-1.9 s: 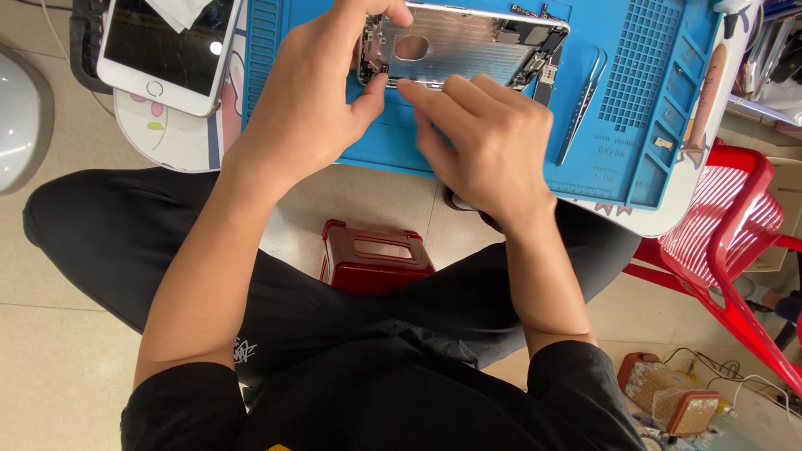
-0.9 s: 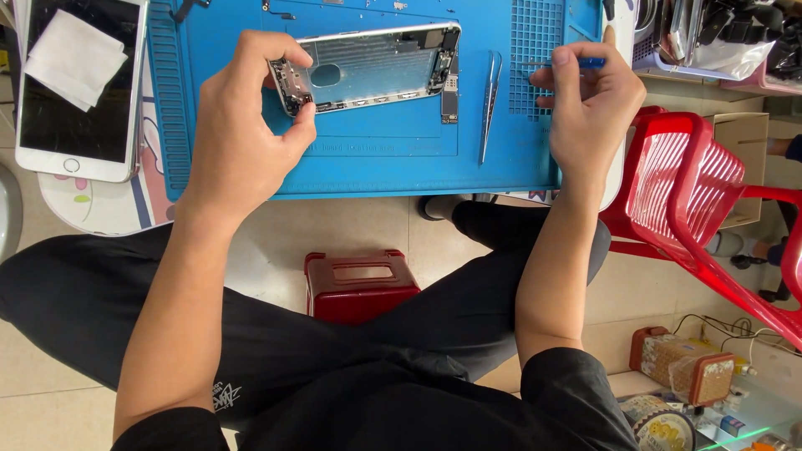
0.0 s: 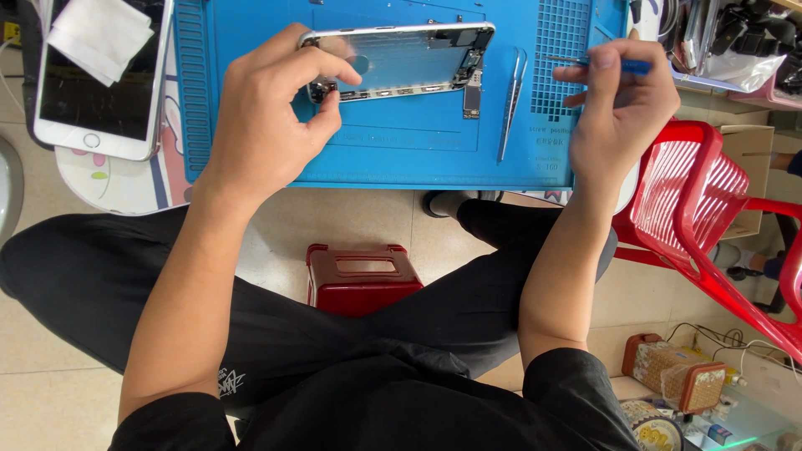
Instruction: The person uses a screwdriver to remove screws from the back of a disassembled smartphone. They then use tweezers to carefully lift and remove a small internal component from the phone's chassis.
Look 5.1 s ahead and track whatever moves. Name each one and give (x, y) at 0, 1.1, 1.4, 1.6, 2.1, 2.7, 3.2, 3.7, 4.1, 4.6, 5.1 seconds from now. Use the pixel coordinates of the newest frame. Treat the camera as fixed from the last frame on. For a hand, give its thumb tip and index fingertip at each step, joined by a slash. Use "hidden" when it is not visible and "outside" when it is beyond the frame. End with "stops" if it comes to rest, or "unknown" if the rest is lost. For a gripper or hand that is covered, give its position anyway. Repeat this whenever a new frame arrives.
silver phone chassis: (399, 61) (389, 68) (386, 72) (385, 70) (384, 70) (385, 72) (388, 76) (393, 76) (390, 75) (385, 77) (385, 84)
blue precision screwdriver: (601, 64) (415, 94) (414, 93) (413, 93) (410, 92) (410, 93) (410, 94) (434, 92) (424, 84) (418, 97) (385, 102)
left hand: (335, 85)/(354, 81) (374, 106)/(364, 84) (370, 102)/(362, 88) (367, 95)/(360, 90) (365, 96)/(359, 91) (366, 97)/(358, 96) (370, 98)/(359, 97) (354, 116)/(368, 61) (330, 122)/(342, 88) (318, 110)/(328, 91) (326, 113)/(342, 91)
right hand: (611, 50)/(598, 55) (422, 89)/(412, 88) (419, 90)/(410, 89) (418, 89)/(411, 90) (416, 89)/(405, 86) (416, 89)/(405, 86) (412, 87)/(405, 88) (447, 79)/(435, 90) (430, 95)/(423, 85) (439, 93)/(412, 90) (378, 98)/(425, 55)

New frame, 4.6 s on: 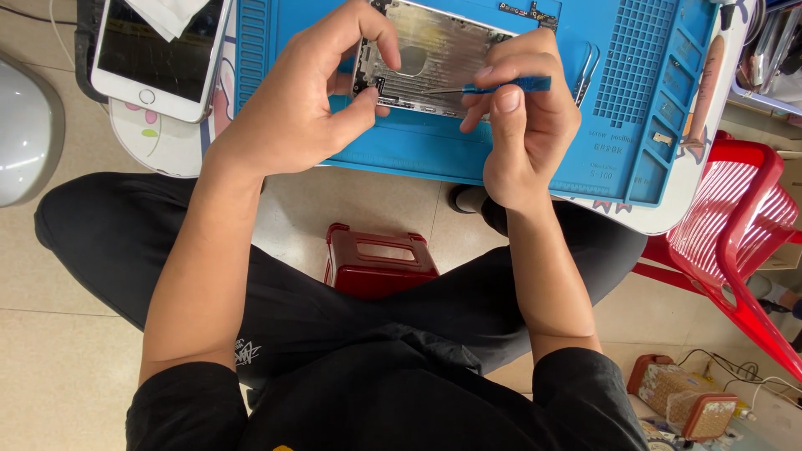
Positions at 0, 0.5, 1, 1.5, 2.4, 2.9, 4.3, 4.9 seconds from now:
silver phone chassis: (451, 63) (449, 70) (451, 75) (450, 75) (448, 81) (444, 80) (446, 82) (457, 86)
blue precision screwdriver: (486, 88) (448, 90) (423, 62) (421, 59) (407, 58) (396, 48) (395, 68) (396, 66)
left hand: (374, 91)/(389, 72) (380, 94)/(403, 73) (378, 95)/(396, 59) (377, 95)/(394, 58) (378, 96)/(392, 37) stops
right hand: (513, 86)/(479, 80) (439, 84)/(503, 43) (413, 64)/(453, 56) (411, 61)/(448, 58) (413, 58)/(425, 54) (406, 50)/(404, 30) (409, 60)/(395, 55) (404, 29)/(383, 32)

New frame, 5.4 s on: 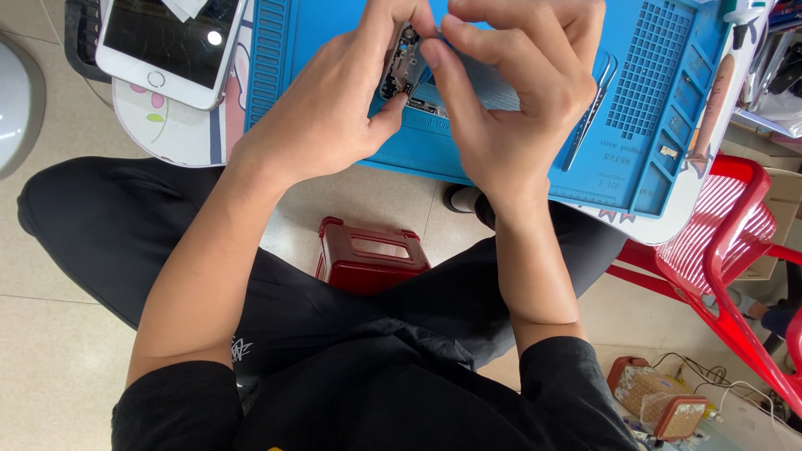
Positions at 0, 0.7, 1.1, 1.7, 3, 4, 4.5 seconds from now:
silver phone chassis: (486, 83) (491, 82) (486, 83) (484, 89) (571, 54) (569, 56) (539, 67)
blue precision screwdriver: (429, 70) (435, 74) (427, 72) (527, 105) (676, 112) (669, 121) (618, 169)
left hand: (399, 97)/(426, 39) (406, 99)/(430, 42) (404, 102)/(427, 38) (403, 100)/(430, 44) (479, 112)/outside (470, 102)/(472, 49) (423, 48)/(384, 6)
right hand: (433, 27)/(446, 40) (432, 31)/(449, 43) (429, 30)/(435, 37) (570, 98)/(619, 47) (659, 70)/(626, 60) (653, 68)/(627, 55) (616, 130)/(630, 122)

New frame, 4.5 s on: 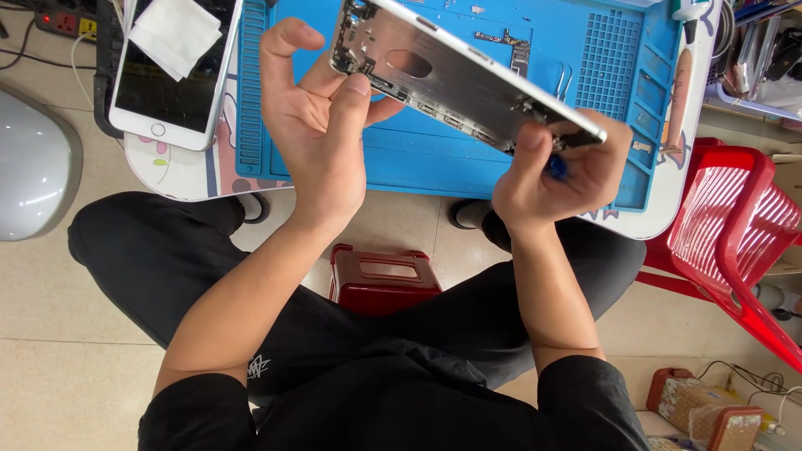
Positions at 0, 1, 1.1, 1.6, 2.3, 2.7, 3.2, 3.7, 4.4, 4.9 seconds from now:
silver phone chassis: (464, 83) (488, 66) (490, 69) (481, 71) (427, 113) (408, 126) (431, 47) (415, 101) (425, 126) (426, 134)
blue precision screwdriver: (555, 164) (583, 150) (588, 149) (581, 153) (530, 203) (509, 215) (641, 116) (659, 110) (671, 68) (649, 66)
left hand: (362, 79)/(321, 49) (396, 97)/(357, 40) (406, 106)/(359, 45) (402, 102)/(349, 46) (347, 60)/(344, 36) (345, 63)/(343, 43) (342, 42)/(336, 5) (368, 45)/(359, 11) (406, 76)/(419, 80) (418, 90)/(427, 73)
right hand: (544, 129)/(562, 121) (565, 90)/(558, 82) (568, 88)/(560, 80) (560, 92)/(556, 82) (515, 167)/(524, 162) (491, 157)/(504, 168) (593, 70)/(610, 29) (724, 66)/(648, 87) (655, 51)/(655, 57) (630, 52)/(629, 54)

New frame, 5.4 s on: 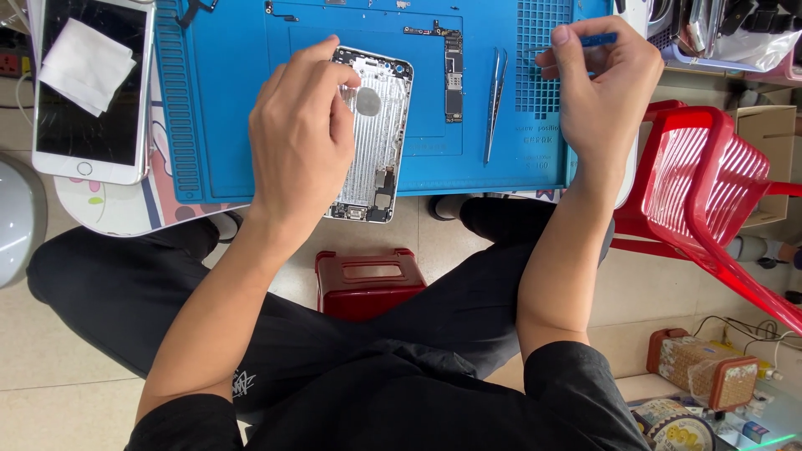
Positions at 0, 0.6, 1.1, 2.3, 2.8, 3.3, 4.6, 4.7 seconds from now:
blue precision screwdriver: (584, 41) (450, 86) (433, 91) (437, 118) (437, 127) (431, 131) (425, 111) (422, 111)
left hand: (332, 92)/(348, 85) (377, 99)/(376, 74) (386, 116)/(380, 96) (367, 120)/(362, 118) (371, 127)/(364, 125) (374, 127)/(366, 125) (366, 114)/(364, 115) (367, 113)/(367, 116)
right hand: (561, 25)/(562, 31) (450, 73)/(440, 86) (439, 69)/(429, 88) (448, 104)/(437, 108) (442, 116)/(433, 120) (433, 118)/(425, 125) (436, 102)/(441, 100) (430, 104)/(441, 101)

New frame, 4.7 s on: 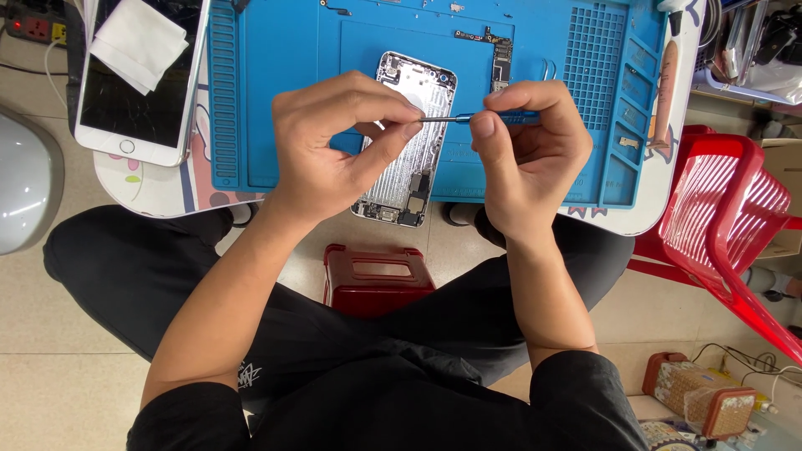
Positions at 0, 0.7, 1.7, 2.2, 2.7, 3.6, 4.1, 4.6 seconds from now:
silver phone chassis: (405, 139) (405, 139) (402, 140) (395, 129) (395, 129) (402, 135) (410, 166) (405, 168)
blue precision screwdriver: (474, 119) (483, 122) (472, 91) (487, 88) (432, 116) (483, 128) (456, 143) (440, 152)
left hand: (419, 116)/(419, 119) (426, 114)/(427, 116) (372, 93)/(365, 97) (368, 85)/(358, 49) (365, 78)/(364, 52) (380, 74)/(394, 40) (397, 106)/(420, 79) (381, 102)/(398, 89)
right hand: (485, 112)/(493, 111) (478, 119)/(482, 121) (467, 93)/(472, 93) (489, 95)/(491, 95) (432, 116)/(435, 119) (483, 132)/(485, 128) (451, 139)/(465, 149) (435, 152)/(450, 154)

